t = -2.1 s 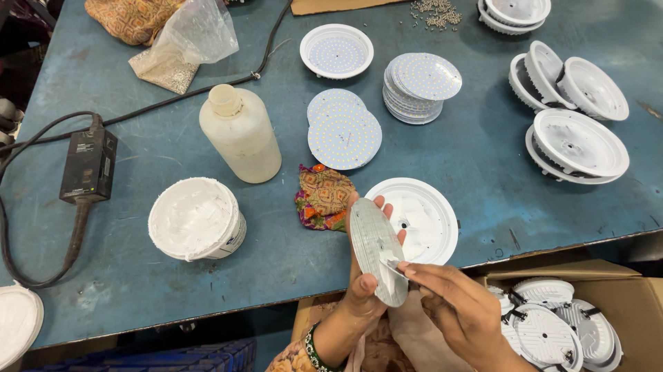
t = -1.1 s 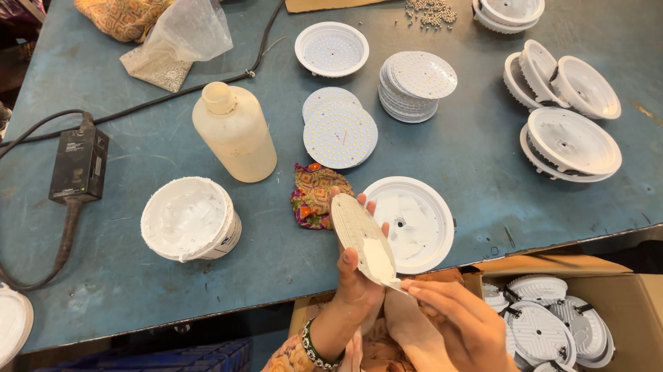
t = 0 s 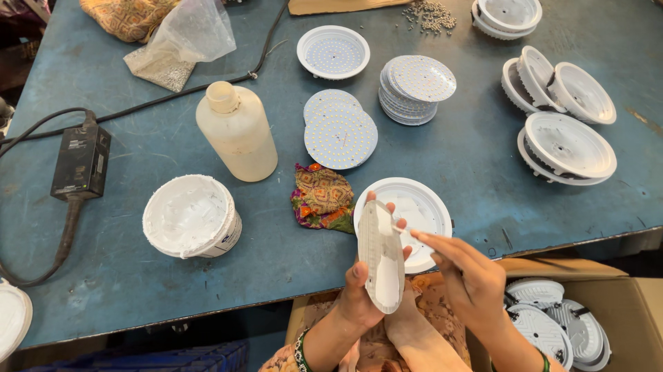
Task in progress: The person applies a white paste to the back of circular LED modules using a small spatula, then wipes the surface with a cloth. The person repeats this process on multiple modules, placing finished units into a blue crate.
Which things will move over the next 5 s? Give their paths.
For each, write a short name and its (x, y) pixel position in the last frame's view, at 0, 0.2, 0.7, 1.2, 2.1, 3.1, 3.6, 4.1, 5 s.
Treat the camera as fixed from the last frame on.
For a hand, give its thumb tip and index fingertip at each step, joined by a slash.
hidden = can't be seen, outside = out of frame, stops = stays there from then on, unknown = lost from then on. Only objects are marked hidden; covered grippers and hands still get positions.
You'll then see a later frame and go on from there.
round LED board: (380, 256) (387, 261) (389, 263) (383, 259) (372, 251) (369, 248) (359, 248) (371, 248) (351, 245)
small flat spatula: (404, 230) (396, 221) (407, 218) (389, 223) (391, 237) (392, 252) (393, 275) (398, 252) (402, 275)
left hand: (360, 267)/(369, 200) (368, 272)/(376, 202) (369, 275)/(378, 204) (363, 261)/(373, 204) (342, 239)/(363, 200) (324, 219)/(375, 199) (318, 224)/(352, 206) (331, 220)/(372, 204) (303, 226)/(343, 202)
right hand: (436, 256)/(422, 234) (427, 246)/(415, 226) (429, 234)/(420, 214) (415, 244)/(404, 229) (427, 261)/(409, 243) (422, 275)/(411, 258) (415, 295)/(406, 280) (438, 274)/(420, 255) (422, 299)/(418, 284)

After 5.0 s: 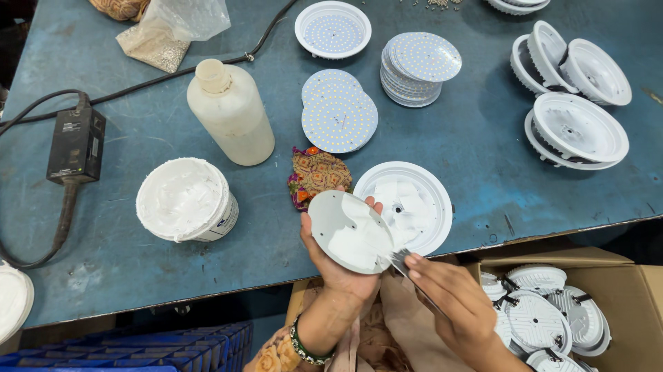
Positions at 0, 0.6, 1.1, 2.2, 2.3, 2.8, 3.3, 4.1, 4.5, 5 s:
round LED board: (350, 232) (324, 238) (325, 239) (264, 223) (269, 227) (261, 256) (264, 259) (262, 249) (271, 247) (265, 247)
small flat spatula: (401, 262) (384, 274) (360, 269) hidden hidden (201, 185) (218, 165) (254, 228) (259, 225) (262, 221)
left hand: (301, 214)/(342, 188) (284, 256)/(312, 195) (312, 277)/(339, 229) (229, 232)/(264, 195) (223, 237)/(258, 198) (213, 260)/(250, 214) (210, 260)/(249, 213) (222, 274)/(238, 202) (237, 271)/(248, 197) (234, 271)/(240, 200)
right hand: (421, 287)/(417, 272) (418, 297)/(404, 281) (399, 290)/(381, 271) (254, 166)/(250, 169) (249, 160)/(245, 163) (213, 176)/(200, 178) (233, 156)/(220, 157) (290, 228)/(267, 216) (300, 238)/(272, 223) (297, 229)/(274, 217)

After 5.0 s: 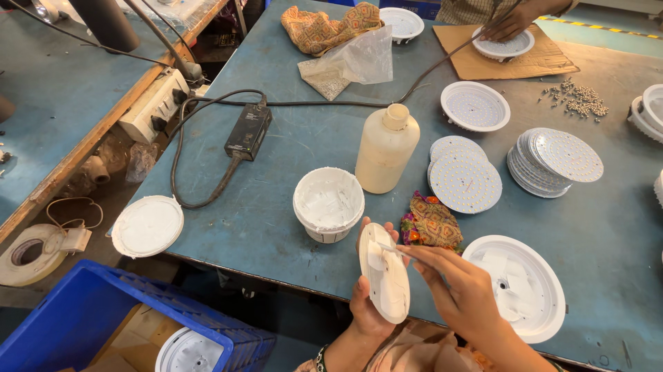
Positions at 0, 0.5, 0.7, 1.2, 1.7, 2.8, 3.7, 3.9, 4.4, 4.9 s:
round LED board: (383, 273) (379, 266) (386, 274) (379, 271) (386, 275) (380, 263) (404, 280) (406, 278) (422, 284) (432, 288)
small flat spatula: (392, 249) (381, 285) (391, 249) (389, 253) (395, 250) (384, 274) (412, 249) (410, 262) (462, 261) (447, 270)
left hand: (361, 281)/(366, 222) (351, 268)/(362, 219) (362, 278)/(371, 221) (347, 273)/(363, 221) (369, 286)/(371, 222) (347, 256)/(366, 218) (375, 255)/(413, 246) (377, 254)/(414, 238) (388, 263)/(428, 232) (410, 276)/(437, 235)
right hand: (419, 270)/(407, 249) (419, 308)/(402, 282) (423, 277)/(410, 253) (418, 281)/(403, 255) (416, 262)/(412, 246) (399, 304)/(394, 280) (442, 270)/(431, 251) (438, 289)/(429, 269) (483, 279)/(480, 261) (462, 300)/(465, 280)

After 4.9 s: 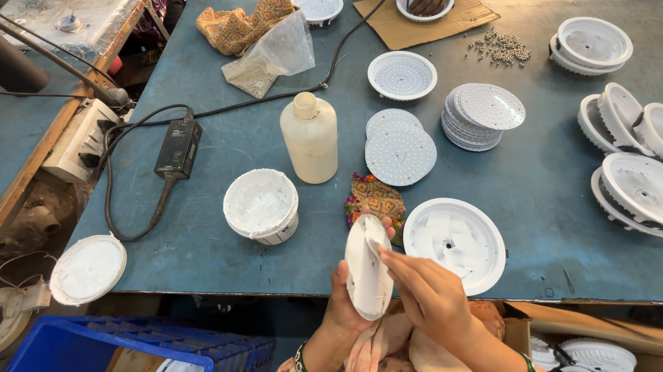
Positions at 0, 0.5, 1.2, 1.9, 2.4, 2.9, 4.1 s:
round LED board: (369, 267) (368, 264) (456, 244) (452, 247) (424, 68) (404, 75) (404, 75)
small flat spatula: (375, 247) (376, 248) (591, 266) (583, 246) (574, 235) (566, 238) (584, 300)
white round lamp housing: (454, 246) (454, 246) (454, 246) (457, 249) (424, 67) (404, 77) (404, 77)
white round lamp housing: (635, 186) (635, 186) (635, 186) (635, 186) (635, 186) (635, 186) (454, 241)
left hand: (336, 263)/(368, 213) (335, 253)/(373, 212) (491, 276)/(497, 213) (432, 233)/(420, 222) (401, 89)/(392, 85) (395, 70)/(368, 65) (435, 276)/(448, 274)
right hand: (396, 271)/(390, 252) (404, 272)/(394, 252) (619, 280)/(604, 273) (603, 254)/(598, 250) (592, 243)/(586, 239) (587, 243)/(576, 237) (607, 306)/(599, 297)

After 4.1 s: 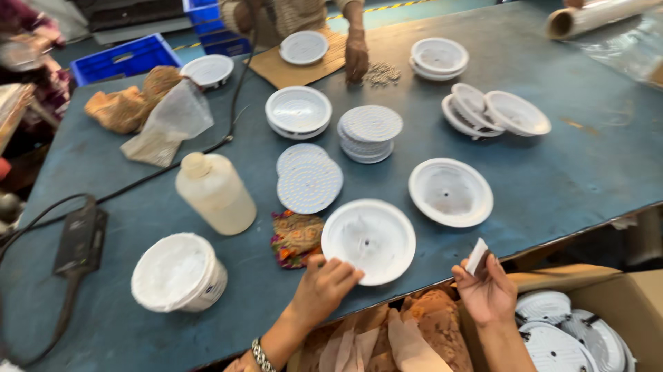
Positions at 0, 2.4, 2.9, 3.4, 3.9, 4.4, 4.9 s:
small flat spatula: (478, 257) (422, 234) (431, 231) (430, 230) (415, 232) (423, 234) (417, 235)
white round lamp housing: (369, 242) hidden (365, 255) stops
right hand: (494, 256)/(486, 250) (437, 236)/(427, 229) (445, 230)/(434, 222) (445, 230)/(437, 224) (431, 232)/(422, 225) (437, 234)/(429, 229) (433, 236)/(425, 231)

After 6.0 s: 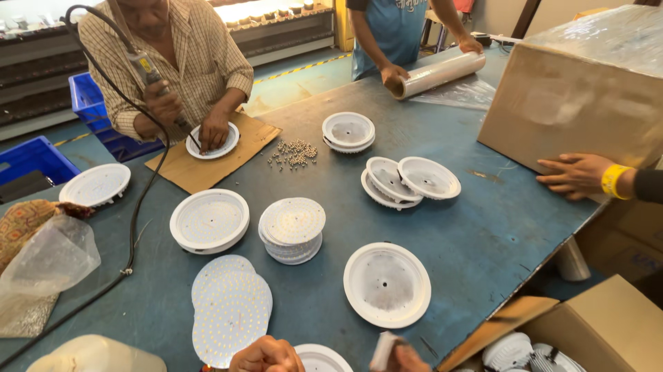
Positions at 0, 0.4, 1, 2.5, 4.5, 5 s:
small flat spatula: (387, 351) (459, 273) (460, 273) (456, 249) hidden (340, 371)
stack of two white lamp housings: (348, 132) (348, 132) (349, 128) (371, 114) outside hidden
left hand: (277, 368)/(285, 363) (335, 258)/(335, 277) (358, 141)/(359, 126) (385, 130)/(387, 128) outside outside
right hand: (406, 337)/(391, 324) (472, 276)/(465, 269) (547, 104)/(516, 123) (475, 247)/(463, 241) unknown

